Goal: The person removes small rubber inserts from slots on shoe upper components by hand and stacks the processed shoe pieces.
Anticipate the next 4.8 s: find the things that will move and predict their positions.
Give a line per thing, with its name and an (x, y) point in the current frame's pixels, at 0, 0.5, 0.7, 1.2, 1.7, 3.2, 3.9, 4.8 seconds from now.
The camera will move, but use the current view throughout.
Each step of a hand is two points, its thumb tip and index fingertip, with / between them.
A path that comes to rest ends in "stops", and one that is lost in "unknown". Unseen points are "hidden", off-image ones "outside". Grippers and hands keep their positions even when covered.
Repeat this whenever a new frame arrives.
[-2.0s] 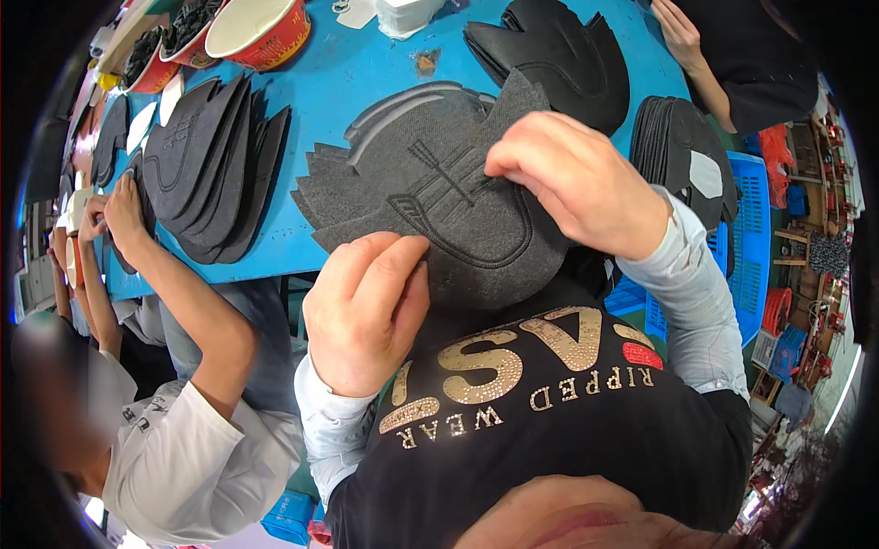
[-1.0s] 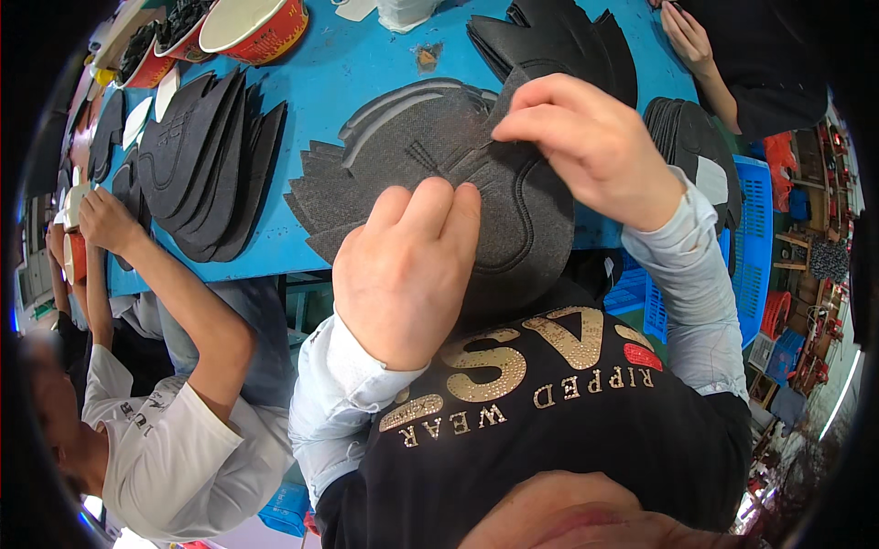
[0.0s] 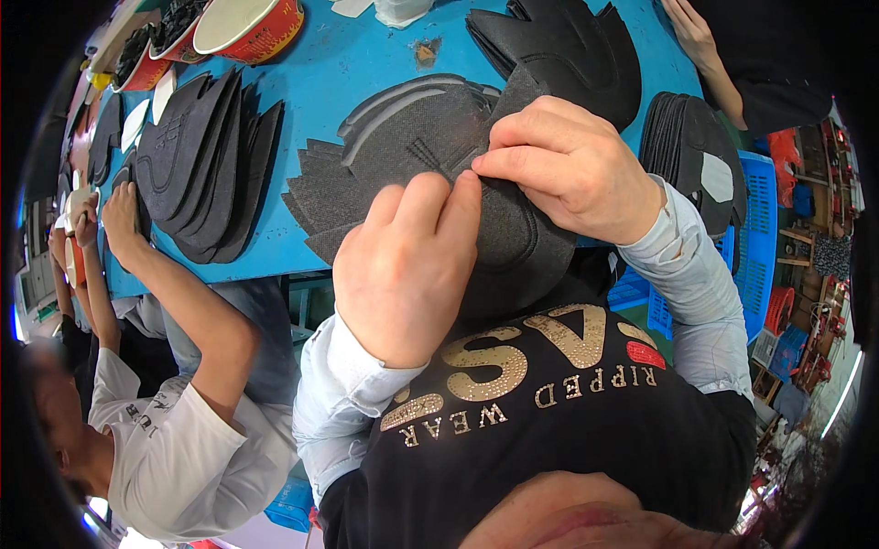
dark grey embossed shoe upper: (450, 178) (455, 177) (453, 178) (452, 178) (452, 174) (432, 203) (438, 190) (445, 190)
left hand: (450, 227)/(469, 183) (439, 234)/(464, 188) (436, 237)/(462, 188) (435, 233)/(457, 186) (435, 227)/(457, 182) (414, 263)/(419, 239) (415, 257)/(435, 212) (473, 313)/(451, 304)
right hand: (510, 171)/(494, 161) (517, 171)/(504, 160) (516, 170)/(501, 157) (519, 173)/(506, 158) (520, 158)/(499, 149) (450, 182)/(444, 165) (485, 180)/(470, 174) (471, 297)/(475, 277)

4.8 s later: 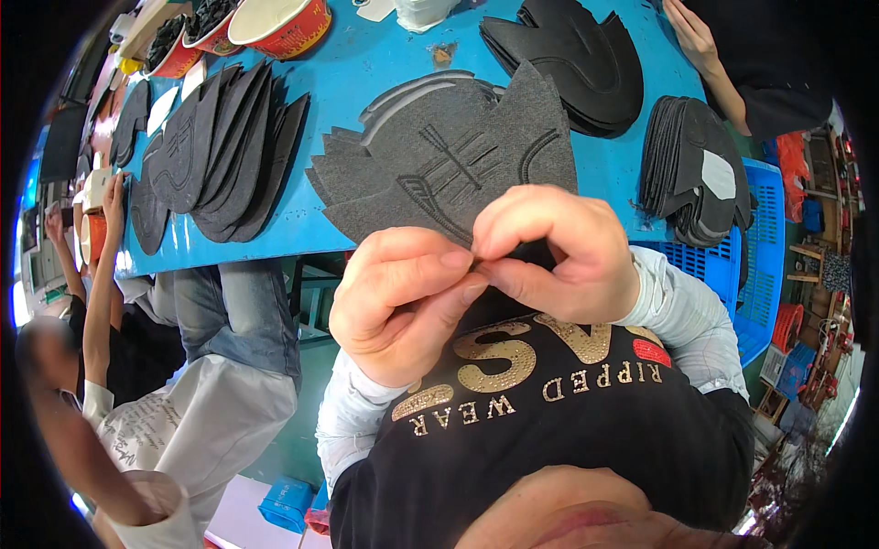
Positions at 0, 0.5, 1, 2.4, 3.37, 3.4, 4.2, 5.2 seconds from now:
dark grey embossed shoe upper: (460, 172) (460, 172) (452, 169) (454, 165) (454, 165) (454, 165) (438, 174) (449, 174)
small black rubber inserts: (475, 261) hidden hidden (458, 252) (457, 292) (455, 291) hidden hidden
left hand: (480, 285)/(459, 267) (493, 291)/(482, 257) (436, 225)/(436, 198) (466, 274)/(429, 254) (468, 308)/(452, 262) (469, 309)/(454, 262) (402, 238)/(414, 199) (410, 234)/(426, 187)
right hand: (479, 269)/(483, 245) (492, 277)/(492, 240) (500, 136)/(493, 118) (471, 268)/(468, 244) (485, 291)/(488, 260) (481, 289)/(485, 259) (465, 163)/(451, 154) (480, 176)/(466, 163)

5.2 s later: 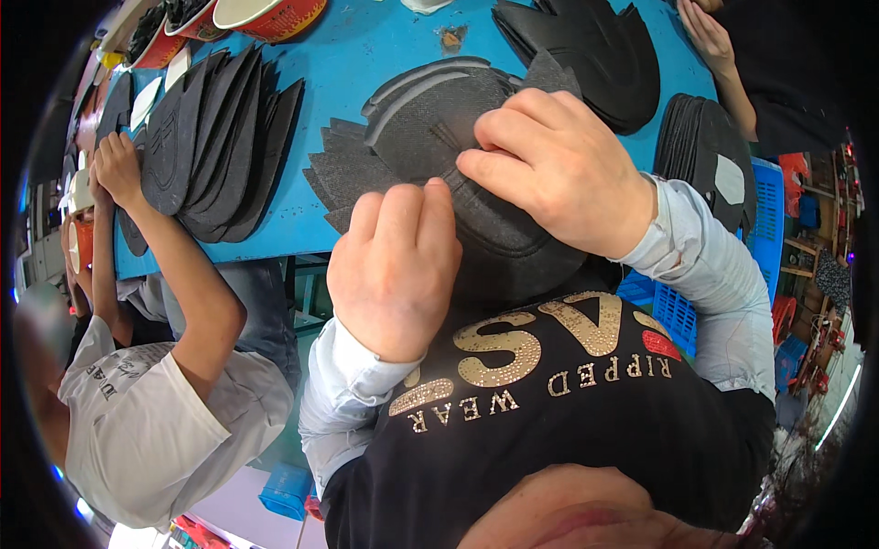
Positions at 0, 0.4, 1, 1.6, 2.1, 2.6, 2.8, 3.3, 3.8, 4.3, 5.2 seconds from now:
dark grey embossed shoe upper: (464, 172) (476, 174) (473, 161) (473, 158) (487, 158) (487, 158) (487, 158) (487, 158) (487, 158) (482, 153) (483, 151)
small black rubber inserts: hidden (340, 276) (339, 250) (390, 227) (464, 196) (522, 192) (528, 195) (523, 240) (509, 275) hidden hidden
left hand: (421, 234)/(440, 185) (355, 266)/(344, 244) (333, 245)/(319, 233) (453, 198)/(480, 176) (390, 157)/(420, 127) (498, 214)/(498, 166) (505, 216)/(506, 193) (516, 251)/(518, 232) (495, 288)/(503, 268) (464, 235)/(479, 217) (479, 230)/(487, 195)
right hand: (498, 175)/(483, 160) (566, 131)/(578, 83) (605, 138)/(645, 98) (531, 172)/(519, 162) (489, 274)/(502, 259) (558, 193)/(564, 163) (544, 203)/(559, 178) (532, 241)/(558, 222) (529, 271)/(545, 248) (537, 165)/(540, 154) (570, 183)/(562, 162)

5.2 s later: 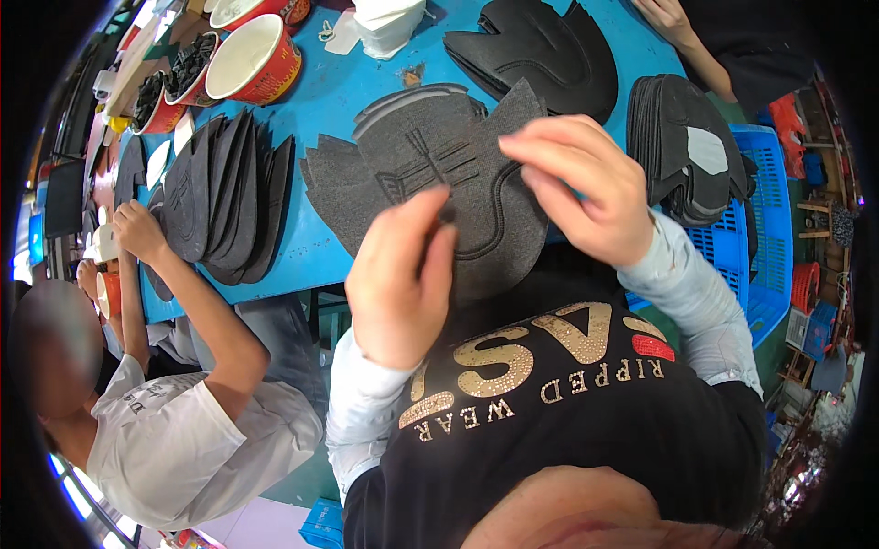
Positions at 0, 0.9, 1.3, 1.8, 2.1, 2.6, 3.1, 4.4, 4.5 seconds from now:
dark grey embossed shoe upper: (437, 176) (431, 187) (428, 182) (432, 178) (432, 179) (434, 178) (436, 174) (452, 186) (454, 184)
left hand: (447, 248)/(445, 214) (408, 255)/(413, 233) (420, 245)/(427, 204) (426, 247)/(428, 200) (421, 248)/(428, 200) (441, 234)/(449, 183) (441, 234)/(455, 184) (389, 240)/(405, 191) (400, 242)/(409, 192)
right hand: (524, 189)/(506, 171) (459, 200)/(458, 193) (451, 204)/(446, 191) (476, 211)/(461, 195) (503, 183)/(475, 173) (521, 188)/(495, 176) (511, 181)/(500, 167) (531, 146)/(550, 125) (529, 148)/(547, 117)

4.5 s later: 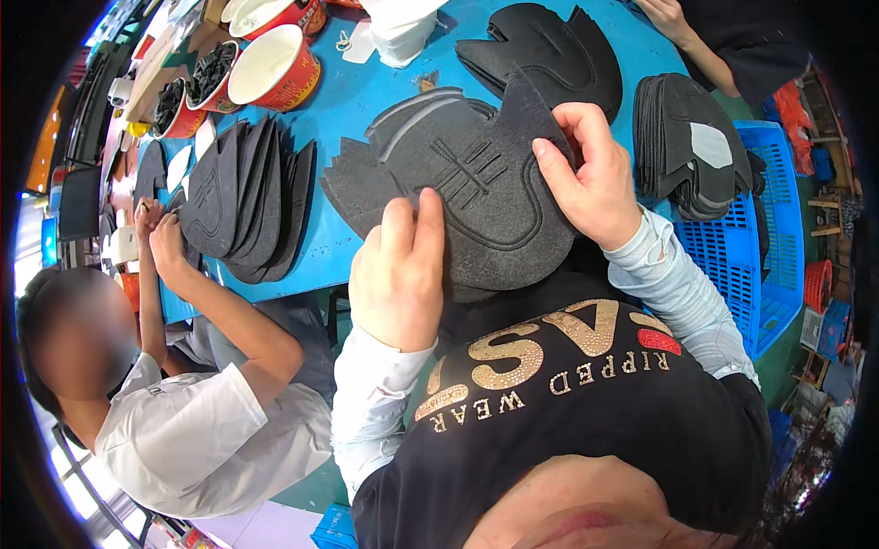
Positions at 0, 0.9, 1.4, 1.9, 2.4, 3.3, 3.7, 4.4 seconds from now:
dark grey embossed shoe upper: (468, 181) (648, 19) (556, 65) (565, 43) (549, 63) stops
left hand: (420, 239)/(427, 191) (368, 275)/(359, 243) (462, 257)/(447, 236) (455, 265)/(445, 249) (433, 241)/(421, 215) (499, 271)/(477, 258) (333, 255)/(324, 241) (434, 240)/(458, 197)

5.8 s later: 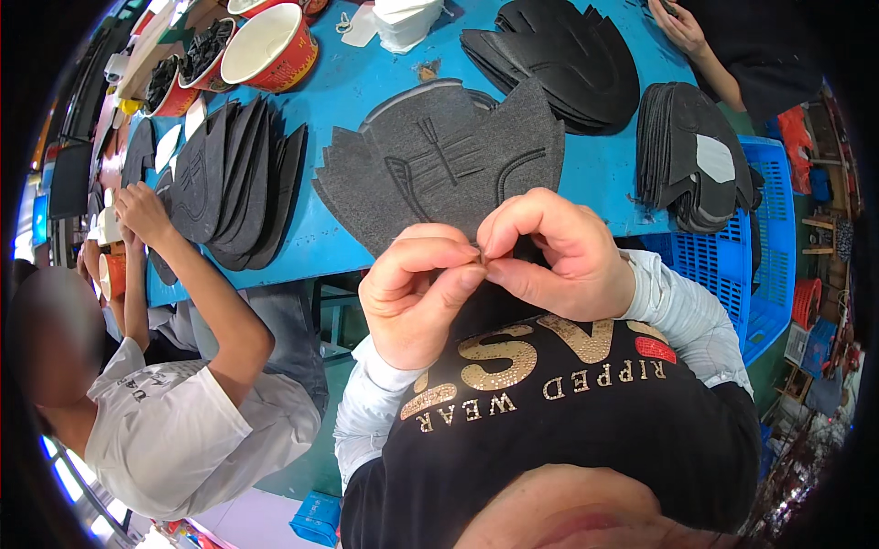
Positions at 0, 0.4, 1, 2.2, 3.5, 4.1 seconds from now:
small black rubber inserts: (481, 257) hidden hidden hidden (379, 252) (434, 192)
left hand: (473, 277)/(458, 261) (435, 254)/(421, 232) (418, 238)/(427, 194) (432, 225)/(455, 182) (355, 259)/(362, 232) (332, 236)/(321, 204)
right hand: (489, 274)/(489, 248) (488, 250)/(491, 221) (451, 191)/(449, 179) (517, 187)/(497, 175) (501, 214)/(487, 201) (464, 200)/(454, 184)

